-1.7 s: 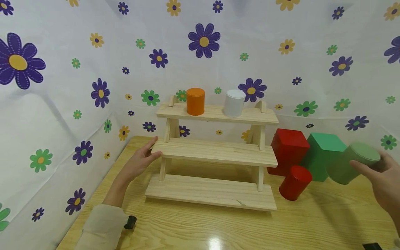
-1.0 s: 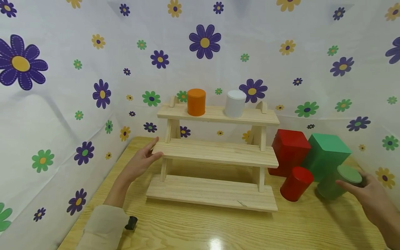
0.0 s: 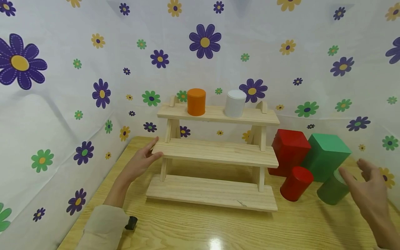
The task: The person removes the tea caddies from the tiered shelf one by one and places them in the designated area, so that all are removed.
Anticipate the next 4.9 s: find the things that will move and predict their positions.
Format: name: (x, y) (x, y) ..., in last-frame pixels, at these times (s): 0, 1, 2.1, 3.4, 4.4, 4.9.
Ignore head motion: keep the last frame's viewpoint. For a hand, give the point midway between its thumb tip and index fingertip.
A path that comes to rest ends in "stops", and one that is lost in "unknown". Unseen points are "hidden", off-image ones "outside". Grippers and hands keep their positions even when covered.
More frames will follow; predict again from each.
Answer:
white cylindrical tea caddy: (236, 103) (236, 103) (236, 103) (235, 104) (277, 123) (294, 146)
right hand: (348, 163) (294, 134) (255, 111) (234, 101) (276, 118) (293, 139)

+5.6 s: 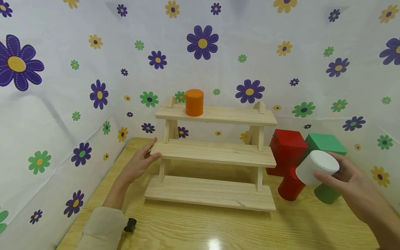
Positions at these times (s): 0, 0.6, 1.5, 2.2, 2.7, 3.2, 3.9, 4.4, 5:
white cylindrical tea caddy: (317, 168) (317, 190) (305, 211) stops
right hand: (313, 162) (315, 182) (303, 202) (308, 191) (311, 174) (293, 157) (253, 127) (233, 112) (210, 103)

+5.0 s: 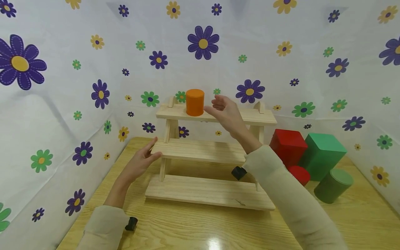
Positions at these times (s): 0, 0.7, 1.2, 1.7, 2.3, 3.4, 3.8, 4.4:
orange cylindrical tea caddy: (195, 102) (194, 102) (203, 104) (230, 117) (269, 133) (336, 162) (363, 176) (365, 193)
right hand: (210, 103) (194, 100) (202, 101) (229, 112) (267, 128) (334, 155) (360, 167) (360, 182)

